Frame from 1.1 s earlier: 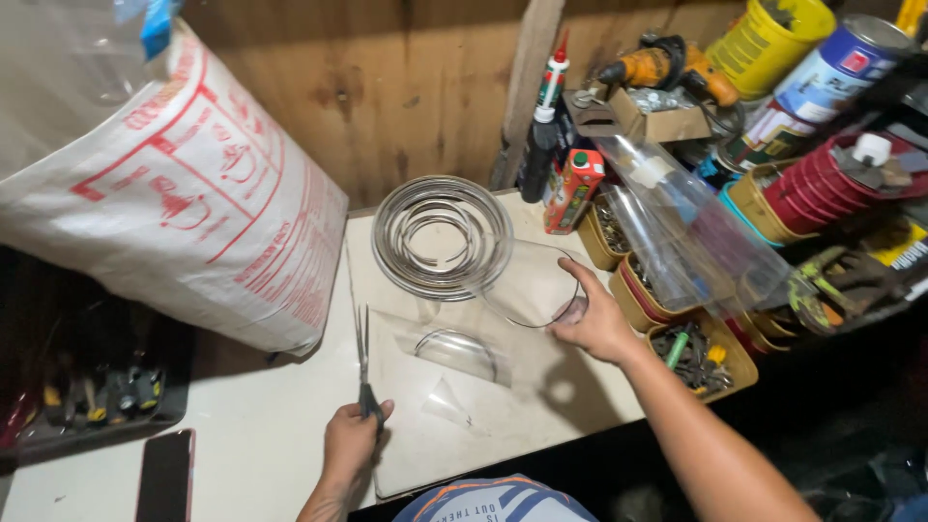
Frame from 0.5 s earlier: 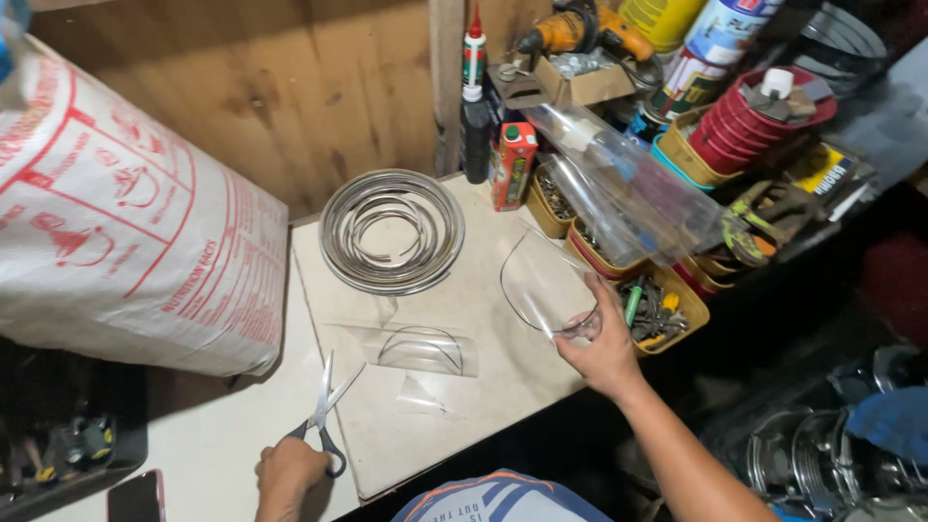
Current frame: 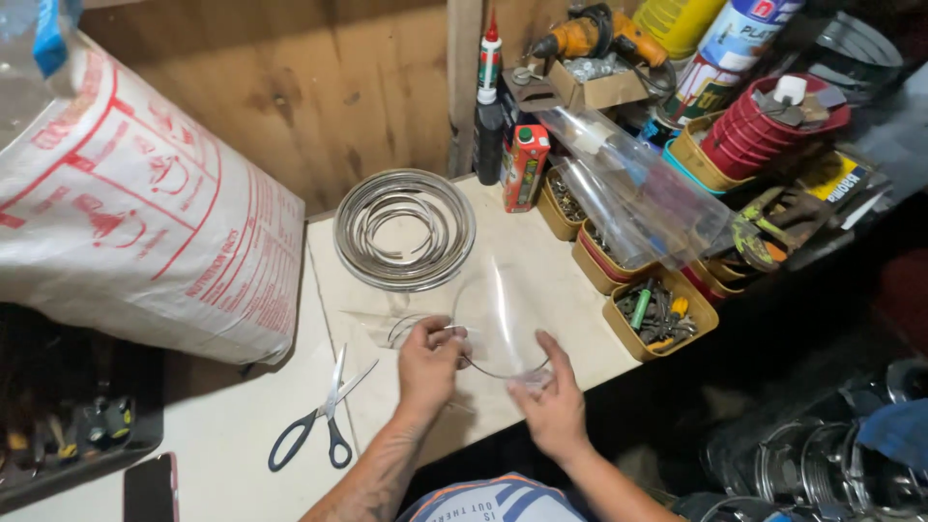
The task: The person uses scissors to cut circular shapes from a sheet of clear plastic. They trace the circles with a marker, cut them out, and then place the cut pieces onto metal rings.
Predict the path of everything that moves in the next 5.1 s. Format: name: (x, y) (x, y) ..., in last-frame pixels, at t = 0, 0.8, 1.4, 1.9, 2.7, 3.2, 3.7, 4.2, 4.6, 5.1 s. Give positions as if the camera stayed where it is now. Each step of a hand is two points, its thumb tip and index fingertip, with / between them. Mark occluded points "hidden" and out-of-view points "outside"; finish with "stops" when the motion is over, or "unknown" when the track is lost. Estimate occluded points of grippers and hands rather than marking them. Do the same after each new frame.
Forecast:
clear plastic disc with traced circle: (502, 322) (504, 324) (508, 326) (591, 314) (537, 353) (557, 407) (566, 381) (583, 335) (589, 308) (584, 309)
left hand: (457, 341)/(450, 324) (428, 321)/(454, 335) (421, 326)/(447, 335) (418, 374)/(420, 371) (486, 420)/(508, 359) (513, 402)/(505, 401) (520, 381)/(507, 381) (535, 352)/(517, 345) (514, 406)/(495, 372) (443, 447)/(428, 422)
right hand: (512, 384)/(542, 335) (540, 373)/(560, 309) (542, 380)/(572, 305) (620, 362)/(624, 309) (563, 377)/(553, 320) (590, 391)/(567, 389) (584, 381)/(606, 356) (558, 384)/(565, 351) (557, 352)/(574, 322) (556, 339)/(574, 312)

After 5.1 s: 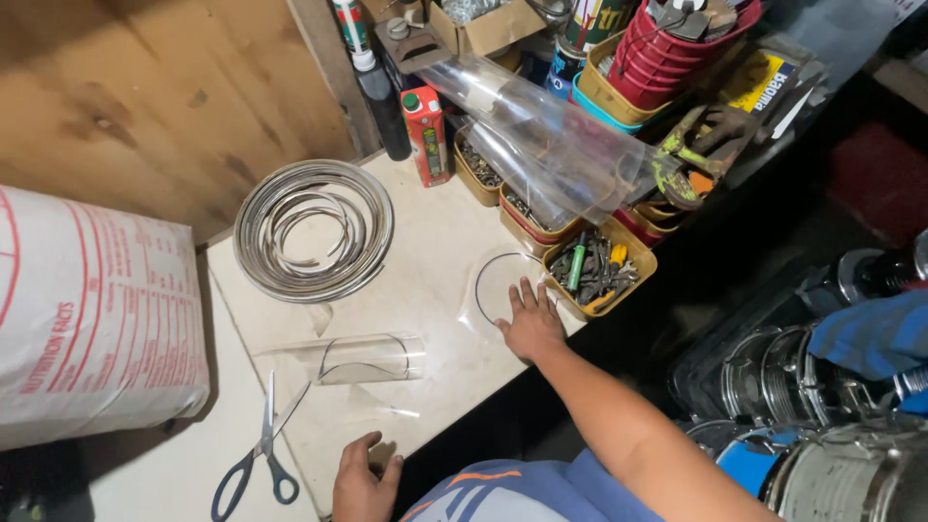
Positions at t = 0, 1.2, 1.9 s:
clear plastic disc with traced circle: (512, 290) (499, 306) (499, 306)
curled clear plastic offcut with marker arcs: (358, 358) (340, 362) (532, 304)
small clear plastic scrap: (381, 407) (381, 407) (309, 346)
left hand: (397, 457)/(379, 434) (387, 500)/(378, 467) (335, 390)/(329, 348)
right hand: (497, 319)/(514, 285) (378, 369)/(384, 371) (571, 341)/(574, 338)

